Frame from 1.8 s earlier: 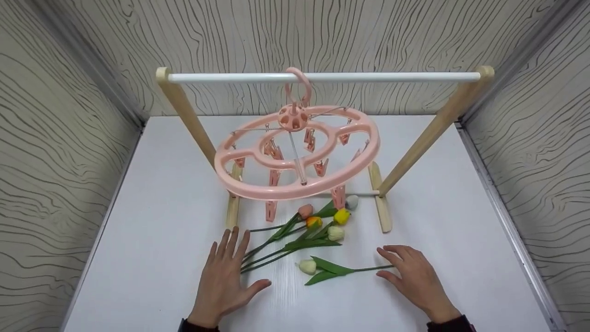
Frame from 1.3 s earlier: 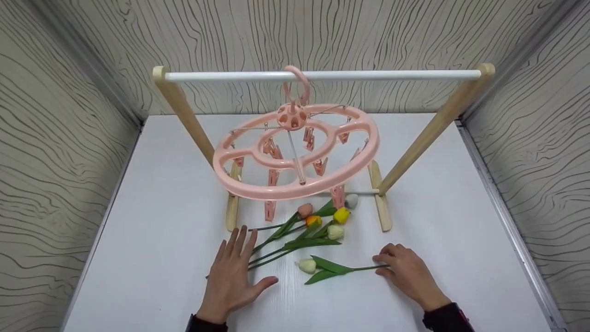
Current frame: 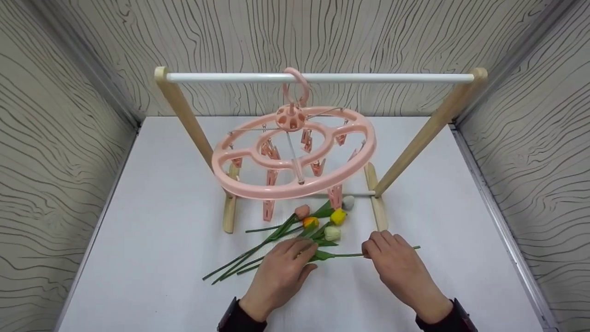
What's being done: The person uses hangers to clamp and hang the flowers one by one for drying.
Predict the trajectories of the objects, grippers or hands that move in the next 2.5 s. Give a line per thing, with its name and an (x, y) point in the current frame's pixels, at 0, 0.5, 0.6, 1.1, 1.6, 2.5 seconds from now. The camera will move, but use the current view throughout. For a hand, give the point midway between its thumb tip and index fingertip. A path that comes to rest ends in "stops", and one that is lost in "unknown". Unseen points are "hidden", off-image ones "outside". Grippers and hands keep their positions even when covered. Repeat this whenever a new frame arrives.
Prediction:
white tulip: (332, 255) (317, 258) (313, 259) (271, 261) (244, 250) (255, 232)
left hand: (324, 265) (332, 267) (328, 267) (284, 272) (256, 256) (264, 238)
right hand: (374, 260) (361, 258) (356, 256) (350, 253) (293, 222) (274, 209)

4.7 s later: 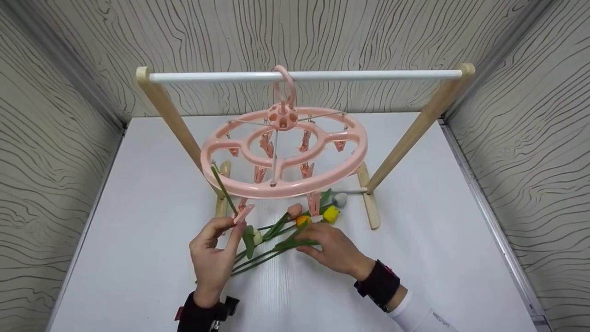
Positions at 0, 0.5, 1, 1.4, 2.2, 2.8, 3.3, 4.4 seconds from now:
white tulip: (280, 248) (280, 248) (280, 249) (281, 250) (298, 250) (304, 243) (307, 244) (303, 237)
left hand: (249, 232) (247, 233) (245, 251) (241, 258) (246, 262) (287, 255) (308, 249) (302, 236)
right hand: (302, 254) (281, 262) (274, 258) (281, 260) (300, 260) (319, 255) (317, 257) (327, 211)

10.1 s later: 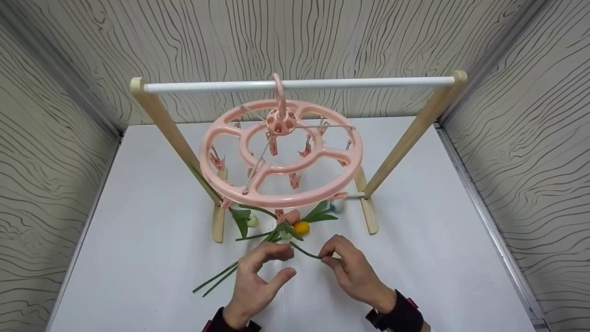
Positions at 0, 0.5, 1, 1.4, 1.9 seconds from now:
yellow tulip: (324, 258) (320, 255) (316, 254) (310, 252) (308, 249)
left hand: (301, 264) (316, 255) (317, 255) (313, 254) (312, 251)
right hand: (325, 265) (325, 263) (323, 263) (343, 234) (351, 188)

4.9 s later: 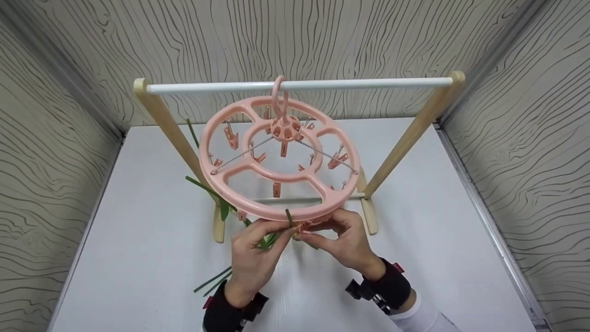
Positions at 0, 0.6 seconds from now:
left hand: (303, 234) (292, 228)
right hand: (310, 233) (343, 237)

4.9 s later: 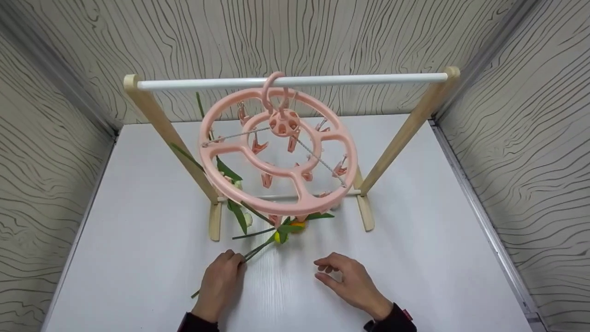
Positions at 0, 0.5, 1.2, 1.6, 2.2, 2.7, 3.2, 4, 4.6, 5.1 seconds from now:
pink tulip: (256, 250) (267, 264) (277, 278) (266, 273) (262, 283) (283, 282) (306, 279) (317, 266) (304, 256) (300, 255)
orange tulip: (251, 253) (255, 253) (263, 262) (258, 259) stops
left hand: (251, 273) (259, 286) (272, 298) (260, 293) (254, 299) (269, 295) (290, 288) (283, 263) (307, 255) (305, 255)
right hand: (321, 278) (322, 278) (321, 282) (323, 282) (322, 282) (312, 287) (307, 290) (320, 274) (312, 266) (317, 260)

